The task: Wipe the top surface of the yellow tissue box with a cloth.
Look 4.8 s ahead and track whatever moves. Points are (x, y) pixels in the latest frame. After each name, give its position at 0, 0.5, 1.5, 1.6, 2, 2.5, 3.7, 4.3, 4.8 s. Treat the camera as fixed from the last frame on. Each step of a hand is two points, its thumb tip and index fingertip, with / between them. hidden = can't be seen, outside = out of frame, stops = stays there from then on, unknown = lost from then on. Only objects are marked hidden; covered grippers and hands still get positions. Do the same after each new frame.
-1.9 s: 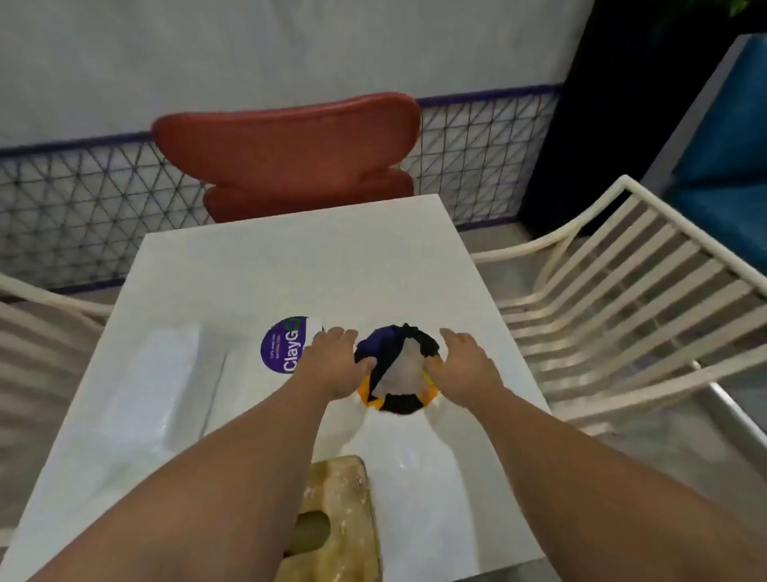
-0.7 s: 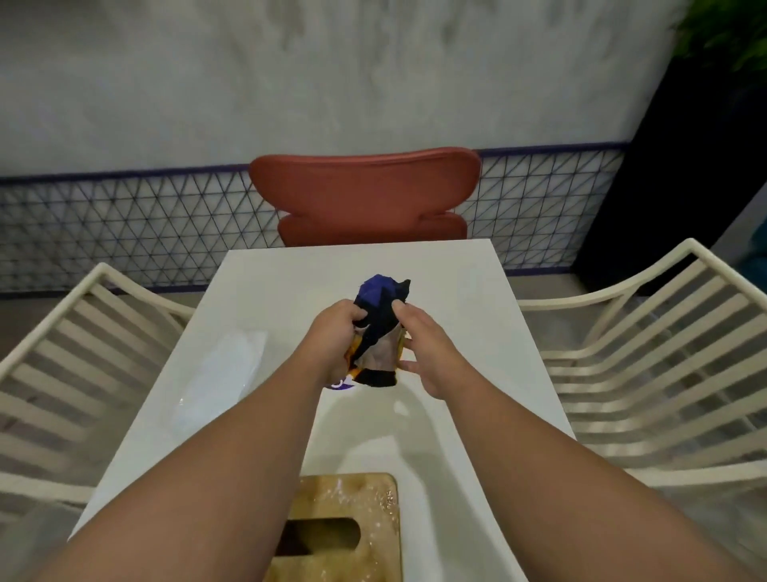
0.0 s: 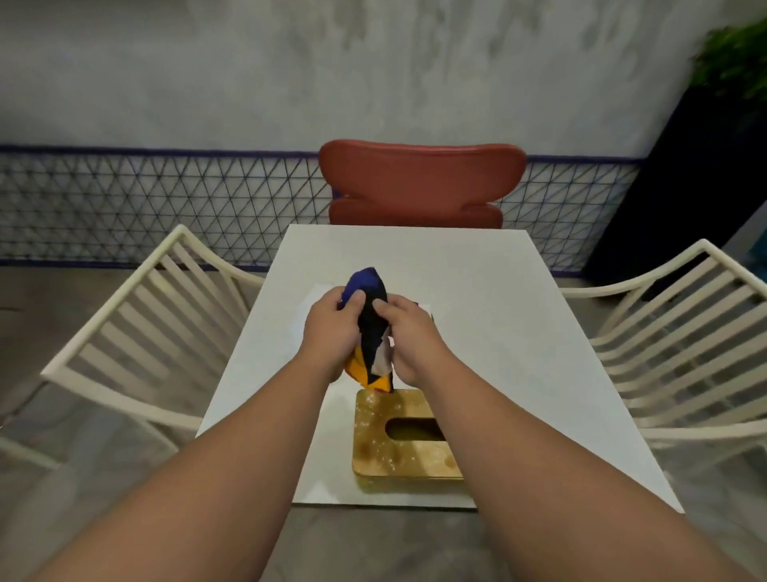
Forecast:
blue, black and orange cloth: (368, 329) (336, 410) (357, 401) (372, 400) (339, 403) (357, 399) (348, 428) (348, 421) (366, 413)
left hand: (358, 289)/(368, 291) (358, 358)/(354, 354) (366, 393)/(379, 381) (380, 400)/(393, 384) (358, 375)/(359, 374) (373, 392)/(370, 388) (363, 421)/(361, 417) (365, 414)/(365, 406) (382, 405)/(378, 399)
right hand: (374, 303)/(367, 299) (412, 460)/(412, 371) (411, 482)/(401, 382) stops

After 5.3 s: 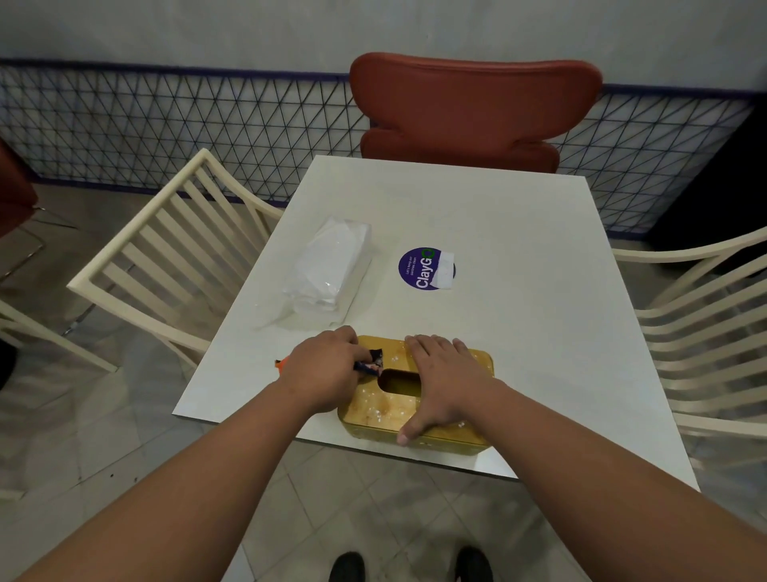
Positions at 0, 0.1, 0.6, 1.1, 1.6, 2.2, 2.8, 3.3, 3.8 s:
blue, black and orange cloth: (355, 364) (351, 364) (371, 354) (378, 344) (362, 350) (379, 356) (365, 352) (385, 355) (398, 353)
left hand: (371, 360)/(379, 348) (368, 360)/(373, 349) (389, 353)/(393, 337) (391, 348)/(401, 327) (377, 353)/(386, 336) (393, 358)/(404, 342) (379, 355)/(388, 337) (395, 358)/(409, 339) (406, 353)/(420, 336)
right hand: (397, 437)/(403, 336) (397, 437)/(403, 335) (407, 438)/(417, 336) (408, 437)/(418, 336) (407, 437)/(417, 336) (422, 440)/(429, 335) stops

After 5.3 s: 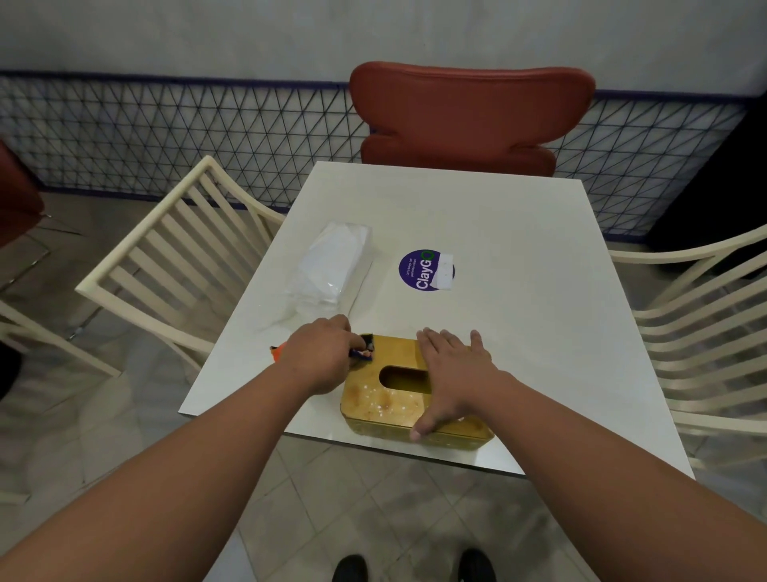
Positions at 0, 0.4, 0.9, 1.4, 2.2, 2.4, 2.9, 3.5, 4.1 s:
blue, black and orange cloth: (348, 349) (355, 363) (353, 362) (358, 378) (346, 379) (347, 403) (339, 394) (358, 402) (370, 407)
left hand: (363, 350)/(372, 337) (363, 364)/(380, 354) (365, 347)/(365, 345) (377, 366)/(372, 363) (364, 369)/(361, 366) (363, 397)/(361, 392) (354, 386)/(352, 382) (380, 395)/(379, 388) (389, 403)/(389, 396)

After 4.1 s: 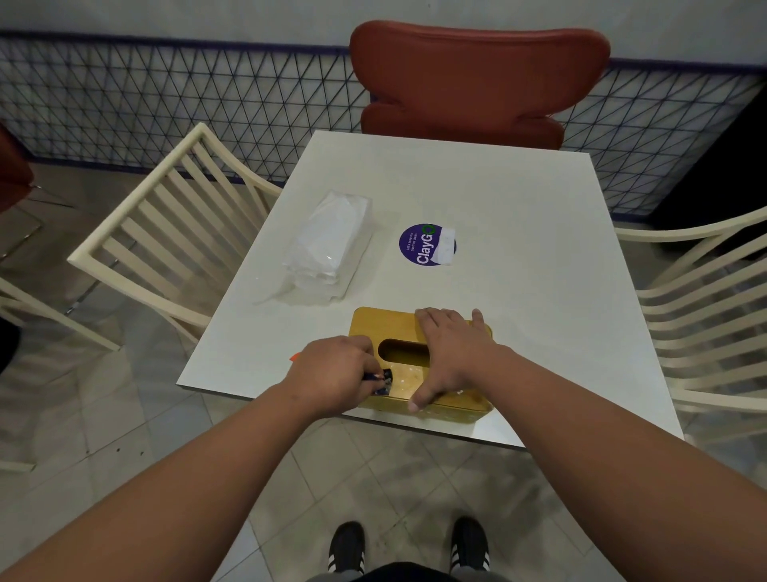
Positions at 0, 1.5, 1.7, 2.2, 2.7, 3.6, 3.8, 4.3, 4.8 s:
blue, black and orange cloth: (369, 379) (358, 379) (369, 380) (388, 383) (375, 376) (398, 373) (379, 368) (388, 376) (392, 324)
left hand: (388, 375)/(388, 369) (379, 373)/(377, 366) (393, 374)/(388, 371) (415, 378)/(410, 373) (401, 373)/(395, 369) (426, 368)/(421, 361) (404, 362)/(398, 359) (413, 372)/(407, 366) (417, 320)/(409, 314)
right hand: (407, 405)/(414, 309) (407, 405)/(414, 309) (406, 404)/(414, 307) (437, 408)/(437, 308) stops

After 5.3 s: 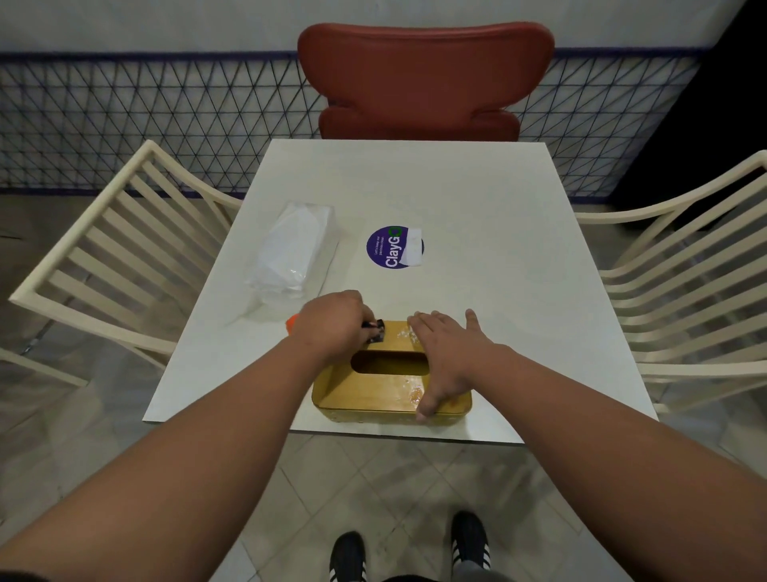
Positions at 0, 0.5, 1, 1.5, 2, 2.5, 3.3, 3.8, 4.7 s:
blue, black and orange cloth: (358, 329) (323, 335) (339, 399) (335, 389) (356, 390) (372, 387) (379, 393) (409, 394) (401, 388)
left hand: (382, 322)/(373, 315) (348, 329)/(339, 325) (364, 392)/(362, 385) (358, 377)/(354, 374) (380, 379)/(377, 374) (401, 378)/(395, 373) (407, 383)/(403, 378) (442, 387)/(434, 380) (432, 381)/(425, 374)
right hand: (416, 417)/(408, 313) (416, 418)/(408, 313) (415, 417)/(406, 314) (415, 418)/(406, 315) (415, 418)/(405, 315) (433, 416)/(431, 306) (436, 418)/(439, 314) (436, 417)/(440, 314) (451, 421)/(448, 313)

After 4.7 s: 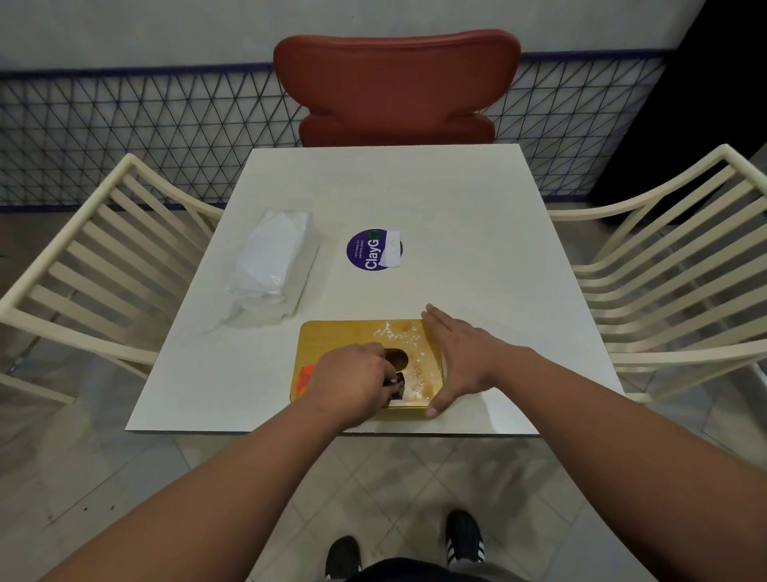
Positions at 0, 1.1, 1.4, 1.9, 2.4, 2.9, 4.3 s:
blue, black and orange cloth: (376, 384) (424, 287) (442, 296) (437, 330) (410, 331) (399, 327) (396, 320)
left hand: (405, 375)/(399, 370) (371, 229)/(404, 251) (383, 283)/(373, 277) (365, 408)/(355, 310) stops
right hand: (425, 413)/(421, 310) (376, 259)/(386, 247) (416, 271)/(417, 275) (407, 315)/(410, 313) (395, 317)/(398, 312) (393, 315)/(389, 312) (378, 316)/(383, 312)

